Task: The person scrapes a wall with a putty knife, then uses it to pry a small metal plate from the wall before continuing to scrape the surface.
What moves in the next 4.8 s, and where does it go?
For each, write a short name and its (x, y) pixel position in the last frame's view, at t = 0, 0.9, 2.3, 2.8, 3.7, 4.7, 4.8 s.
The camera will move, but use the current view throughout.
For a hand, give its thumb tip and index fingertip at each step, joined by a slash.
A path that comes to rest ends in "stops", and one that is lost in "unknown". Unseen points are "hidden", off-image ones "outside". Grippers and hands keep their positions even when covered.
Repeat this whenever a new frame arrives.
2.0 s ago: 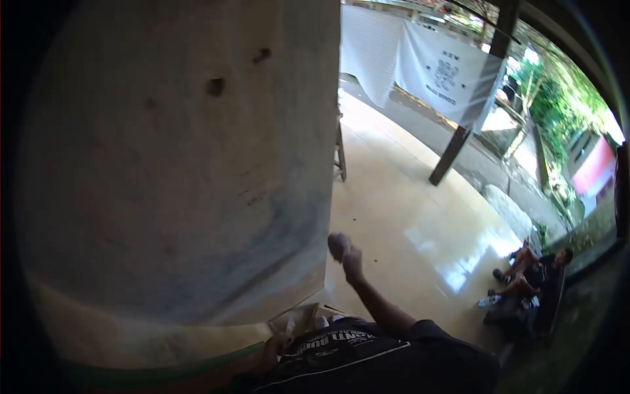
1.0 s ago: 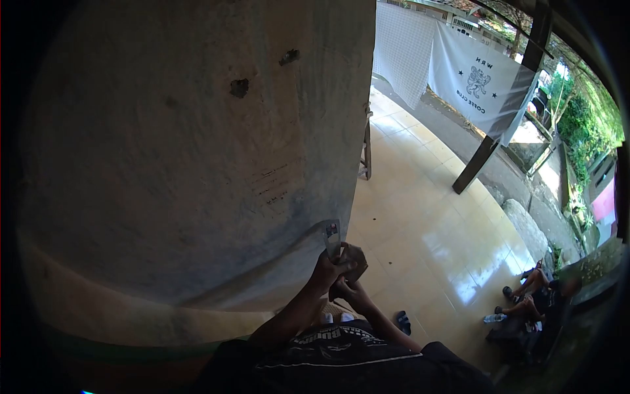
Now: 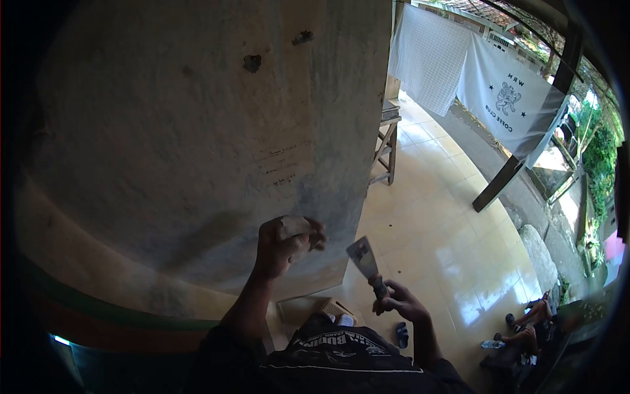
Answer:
putty knife with black and orange handle: (365, 260) (322, 182) (327, 176) (325, 168) (327, 170) (324, 160) (322, 171)
folded piece of sandpaper: (295, 229) (337, 241) (346, 231) (345, 224) (342, 230) (335, 224) (330, 228)
left hand: (302, 234)/(307, 221) (341, 231)/(340, 223) (348, 220)/(343, 216) (349, 216)/(343, 212) (347, 222)/(342, 215) (348, 209)/(337, 204) (345, 213)/(336, 208)
right hand: (381, 300)/(376, 288) (338, 244)/(328, 240) (340, 240)/(338, 220) (341, 236)/(337, 216) (337, 242)/(338, 221) (341, 230)/(344, 210) (338, 239)/(340, 218)

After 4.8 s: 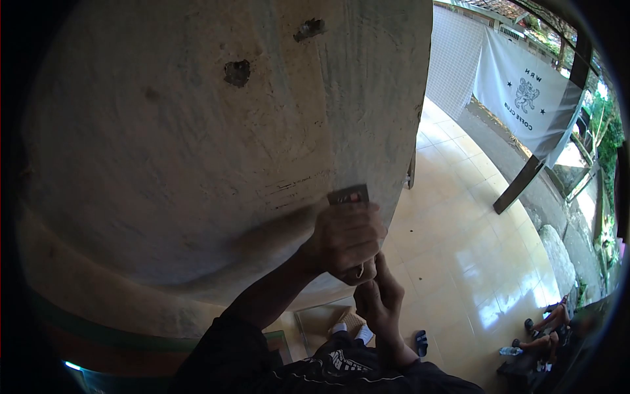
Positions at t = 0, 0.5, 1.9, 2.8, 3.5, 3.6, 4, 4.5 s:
putty knife with black and orange handle: (348, 197) (352, 185) (355, 182) (353, 177) (349, 182) (352, 167) (349, 180) (348, 139)
folded piece of sandpaper: (359, 271) (373, 262) (387, 258) (387, 252) (383, 252) hidden hidden hidden
left hand: (378, 252)/(367, 245) (378, 252)/(368, 240) (384, 251)/(373, 238) (383, 247)/(375, 235) (378, 243)/(369, 235) (380, 240)/(372, 231) (378, 240)/(373, 232) (383, 225)/(374, 218)
right hand: (368, 277)/(369, 250) (371, 273)/(375, 243) (388, 272)/(382, 239) (379, 267)/(377, 244) (378, 268)/(377, 241) (381, 264)/(379, 237) (383, 265)/(378, 240) (383, 255)/(380, 224)

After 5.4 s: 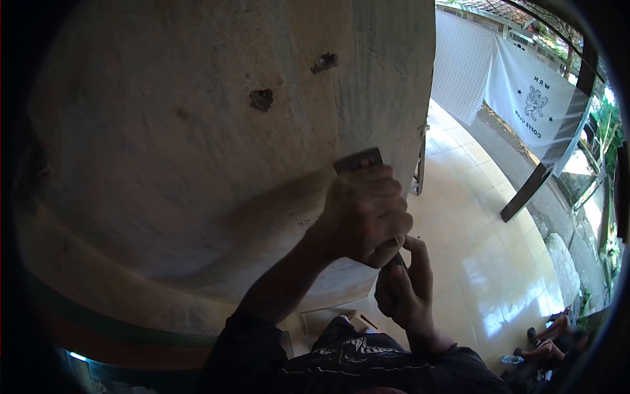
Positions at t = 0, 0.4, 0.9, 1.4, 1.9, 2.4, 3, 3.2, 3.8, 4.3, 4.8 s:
putty knife with black and orange handle: (359, 162) (355, 141) (357, 145) (350, 84) (375, 169) (354, 205) (364, 150) (365, 148) (365, 154) (366, 127) (369, 122)
left hand: (398, 231)/(388, 224) (398, 222)/(386, 216) (403, 217)/(392, 213) (402, 184)/(397, 178) (408, 234)/(405, 231) (380, 261)/(377, 255) (402, 231)/(389, 217) (400, 232)/(390, 216) (403, 233)/(394, 219) (405, 223)/(395, 207) (408, 217)/(396, 201)
right hand: (396, 264)/(395, 231) (395, 261)/(396, 223) (398, 263)/(401, 225) (401, 238)/(404, 189) (411, 269)/(404, 237) (383, 286)/(380, 253) (393, 266)/(389, 227) (392, 269)/(395, 224) (401, 270)/(399, 224) (402, 267)/(403, 215) (404, 263)/(405, 209)

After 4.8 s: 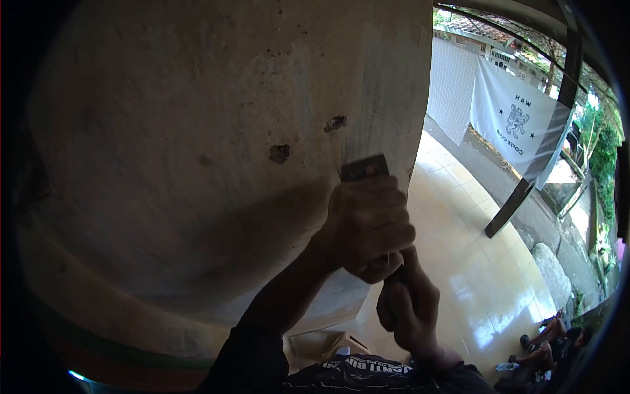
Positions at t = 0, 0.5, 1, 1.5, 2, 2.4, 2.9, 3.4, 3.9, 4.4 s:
putty knife with black and orange handle: (364, 170) (370, 145) (369, 166) (367, 152) (363, 148) (365, 139) (366, 122) (362, 146) (362, 155) (364, 130)
left hand: (397, 249)/(387, 238) (414, 230)/(405, 220) (407, 241)/(400, 229) (403, 236)/(395, 228) (402, 240)/(393, 226) (404, 230)/(398, 217) (405, 219)/(396, 208) (399, 229)/(394, 217) (400, 234)/(392, 224) (401, 224)/(394, 213)
right hand: (394, 286)/(393, 241) (412, 273)/(407, 226) (402, 278)/(404, 232) (411, 273)/(399, 228) (405, 275)/(400, 226) (401, 275)/(402, 222) (400, 265)/(402, 211) (394, 271)/(397, 220) (398, 273)/(398, 227) (398, 269)/(400, 217)

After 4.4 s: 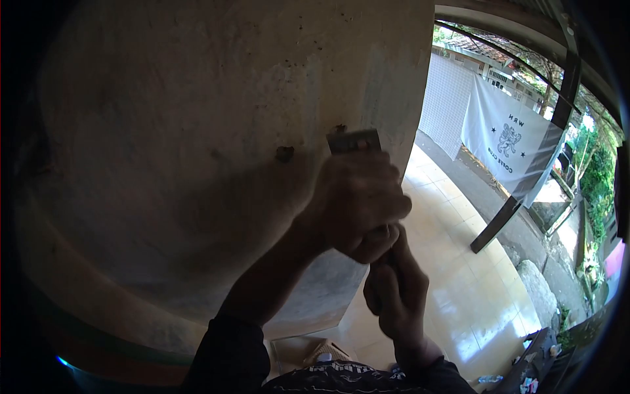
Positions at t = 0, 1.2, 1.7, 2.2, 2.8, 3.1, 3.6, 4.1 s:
putty knife with black and orange handle: (354, 144) (365, 135) (362, 163) (377, 136) (349, 288) (329, 287) (314, 284) (311, 213)
left hand: (382, 230)/(376, 219) (388, 222)/(383, 213) (387, 231)/(386, 225) (394, 212)/(395, 207) (331, 337)/(336, 337) (330, 342)/(330, 335) (317, 344)/(319, 338) (304, 311)/(305, 286)
right hand: (378, 271)/(382, 225) (385, 267)/(391, 220) (380, 267)/(384, 226) (382, 267)/(394, 223) (346, 332)/(341, 320) (329, 334)/(319, 322) (340, 319)/(349, 315) (261, 279)/(295, 266)

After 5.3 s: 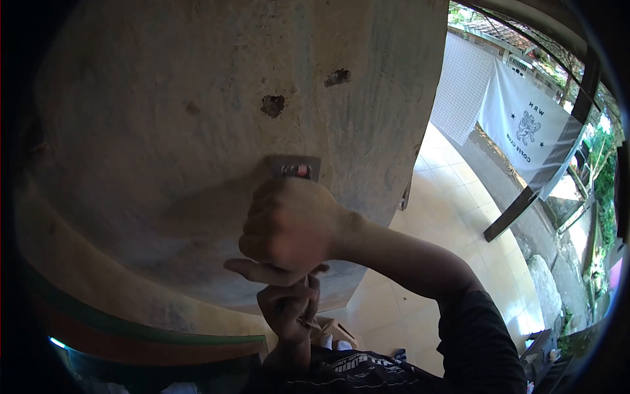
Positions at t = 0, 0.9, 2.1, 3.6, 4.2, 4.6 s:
putty knife with black and orange handle: (296, 170) (292, 172) (280, 159) (288, 158) (286, 157) (293, 153)
folded piece of sandpaper: (308, 323) (300, 344) (280, 340) (281, 346) (288, 346) (289, 328)
left hand: (302, 293)/(306, 288) (295, 314)/(289, 320) (267, 320)/(263, 320) (269, 322)/(264, 324) (278, 321)/(273, 327) (279, 302)/(277, 314)
right hand: (236, 259)/(278, 246) (229, 266)/(252, 247) (233, 256)/(260, 241) (208, 228)/(242, 233) (213, 239)/(251, 238) (224, 245)/(252, 232)

